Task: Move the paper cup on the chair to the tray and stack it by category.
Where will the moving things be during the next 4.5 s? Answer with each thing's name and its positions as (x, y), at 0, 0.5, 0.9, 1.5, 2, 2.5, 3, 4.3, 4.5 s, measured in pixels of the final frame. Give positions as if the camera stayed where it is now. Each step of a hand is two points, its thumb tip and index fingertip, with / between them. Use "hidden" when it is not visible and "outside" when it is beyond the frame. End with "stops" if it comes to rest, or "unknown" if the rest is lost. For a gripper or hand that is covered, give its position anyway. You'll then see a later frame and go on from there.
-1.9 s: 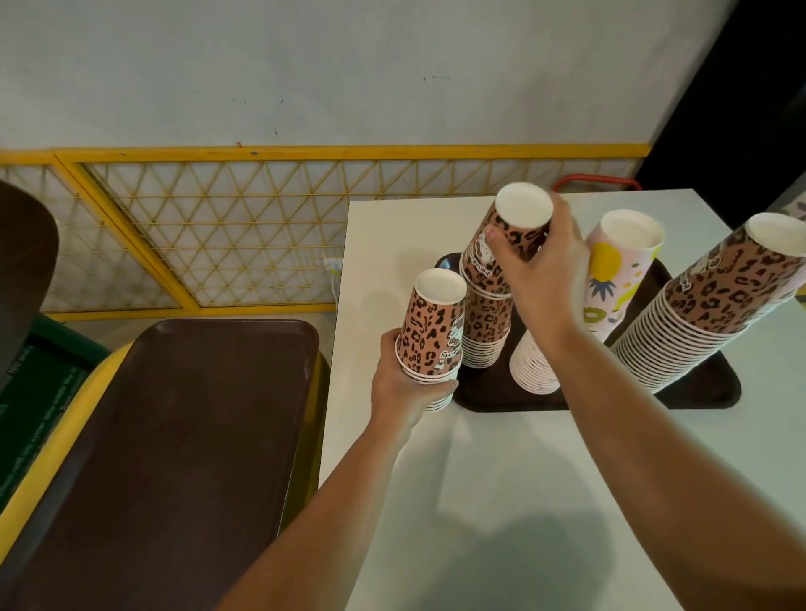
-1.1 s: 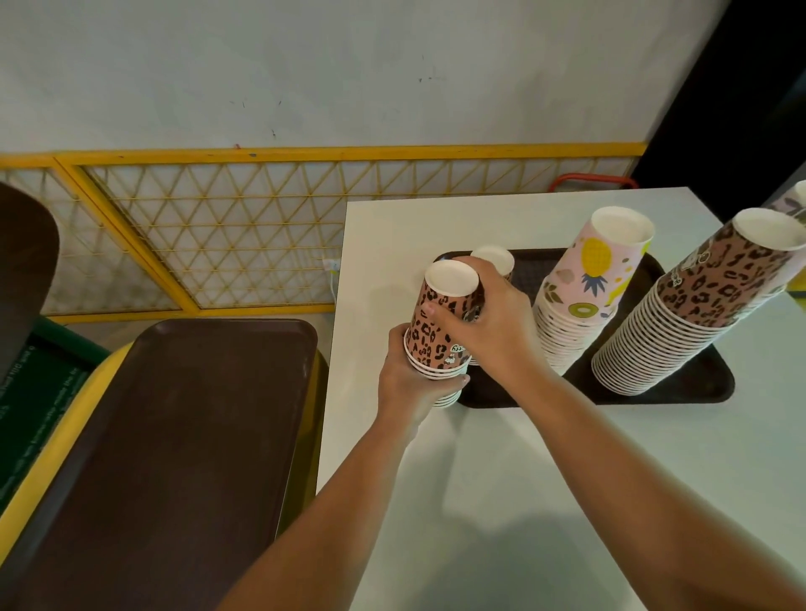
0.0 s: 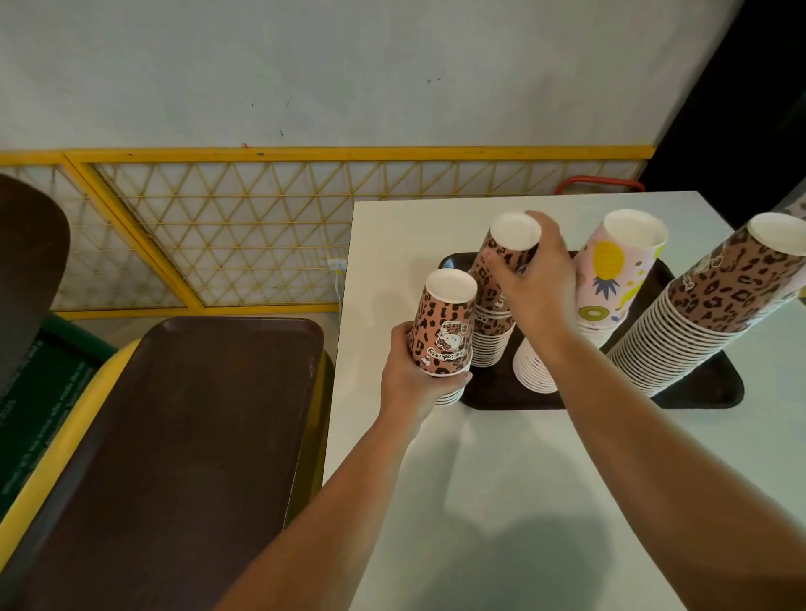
short leopard-print cup stack: (442, 335) (449, 346) (451, 371) (446, 339) (453, 343) (458, 372) (449, 339) (455, 368) (452, 351)
few nested leopard-print cups: hidden (451, 314) (461, 305) (513, 229) (506, 258) hidden hidden hidden hidden
few nested leopard-print cups: hidden hidden hidden hidden (455, 323) (464, 316) (521, 180) (509, 239) hidden
few nested leopard-print cups: hidden hidden hidden hidden hidden hidden hidden (464, 308) (478, 263)
left hand: (471, 380)/(427, 327) (480, 373)/(436, 320) (482, 382)/(441, 328) (473, 380)/(432, 332) (481, 376)/(441, 328) (488, 385)/(447, 319) (477, 383)/(439, 332) (490, 382)/(442, 311) (482, 380)/(442, 326)
right hand: (487, 248)/(527, 210) (428, 309)/(461, 255) (449, 287)/(477, 243) (497, 218)/(541, 180) (428, 318)/(461, 262) (446, 299)/(468, 254) (514, 161)/(562, 110) (451, 291)/(477, 245) (466, 251)/(503, 198)

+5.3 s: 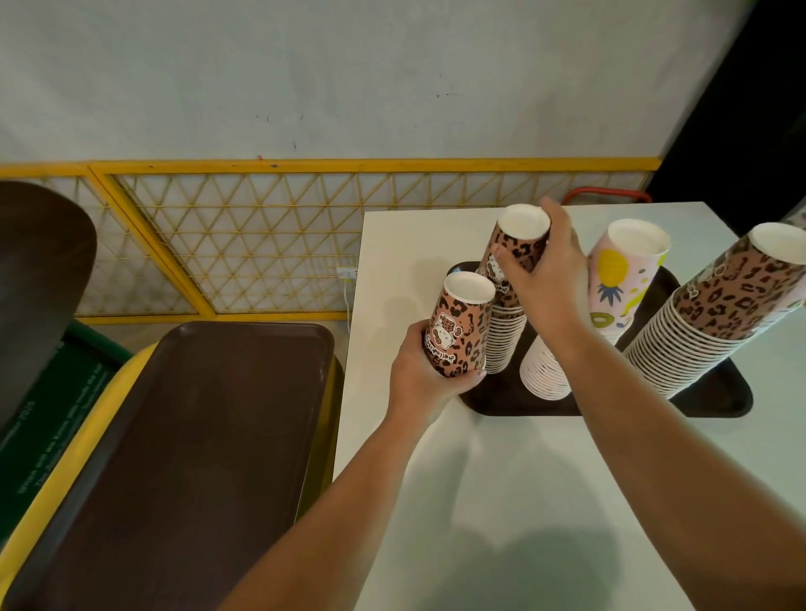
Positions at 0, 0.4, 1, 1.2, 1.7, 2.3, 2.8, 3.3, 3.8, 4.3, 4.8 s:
short leopard-print cup stack: (458, 325) (466, 297) (539, 152) (529, 173) (524, 227) hidden hidden hidden hidden hidden hidden
few nested leopard-print cups: (514, 252) (520, 237) hidden hidden hidden hidden hidden hidden hidden hidden hidden
tall leopard-print cup stack: (506, 296) (506, 296) (506, 296) (506, 296) (493, 300) (512, 276) (502, 283) stops
tall leopard-print cup stack: (712, 315) (712, 315) (712, 315) (712, 315) (712, 315) (712, 315) (712, 315) (709, 317) (702, 312) (703, 302) (682, 311)
pink pineapple-print cup stack: (607, 300) (607, 300) (607, 300) (607, 300) (607, 300) (607, 300) (614, 297) (612, 300) (628, 253) (650, 225) (639, 234)
left hand: (484, 375)/(445, 325) (495, 346)/(456, 293) (463, 202)/(425, 178) (478, 210)/(454, 197) (487, 240)/(472, 227) (512, 269)/(484, 240) (631, 339)/(565, 273) (631, 326)/(593, 267) (657, 280)/(606, 232) (684, 246)/(628, 206) (615, 344)/(583, 315)
right hand: (496, 243)/(543, 198) (438, 311)/(477, 227) (520, 146)/(600, 70) (512, 175)/(560, 102) (507, 223)/(547, 169) (544, 263)/(583, 218) (715, 320)/outside (675, 346)/(744, 294) (666, 345)/(719, 297) (673, 339)/(717, 298) (635, 372)/(692, 327)

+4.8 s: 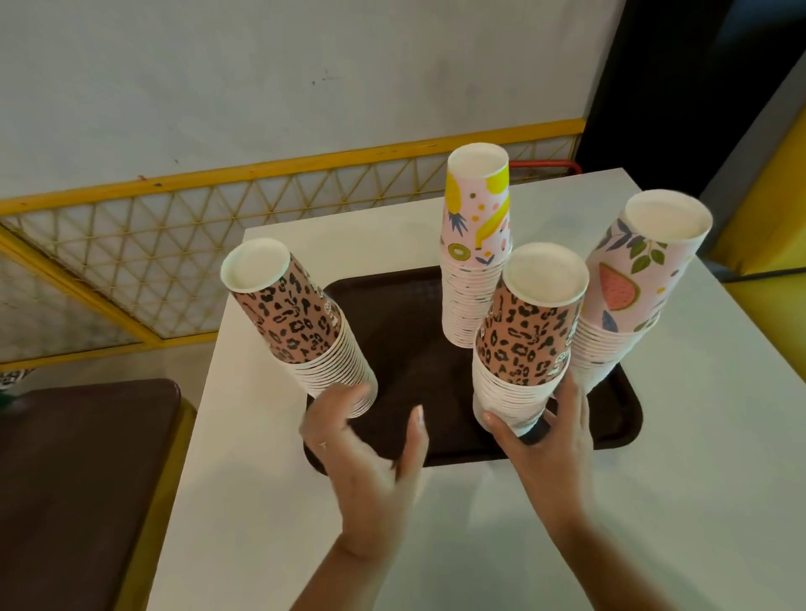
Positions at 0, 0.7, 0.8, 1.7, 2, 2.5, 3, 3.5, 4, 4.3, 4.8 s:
tall leopard-print cup stack: (302, 328) (309, 307) (308, 298) (303, 292) (303, 292) (303, 292) (303, 292) (303, 292) (303, 292) (304, 294) (313, 247)
tall leopard-print cup stack: (525, 340) (403, 299) (393, 289) (379, 278) (379, 278) (379, 278) (379, 278) (379, 278) (379, 278) (381, 280) (403, 232)
pink pineapple-print cup stack: (475, 246) (475, 246) (475, 246) (475, 246) (475, 246) (475, 232) (481, 208) stops
pink watermelon-print cup stack: (626, 290) (626, 290) (626, 290) (626, 290) (610, 295) (579, 242) (557, 200) (560, 196) (561, 206) stops
left hand: (415, 408)/(363, 380) (357, 352)/(293, 305) (354, 341)/(292, 295) (478, 368)/(430, 319) (502, 343)/(434, 307) (501, 308)/(442, 287) (503, 288)/(451, 262) (502, 282)/(452, 257) (444, 363)/(429, 354) (366, 369)/(289, 346) (364, 314)/(314, 279)
right hand: (481, 417)/(546, 353) (381, 363)/(429, 308) (370, 352)/(418, 297) (553, 376)/(607, 349) (551, 380)/(636, 325) (539, 323)/(584, 272) (530, 283)/(567, 237) (523, 278)/(568, 236) (484, 327)/(518, 286) (382, 368)/(418, 303) (387, 313)/(431, 269)

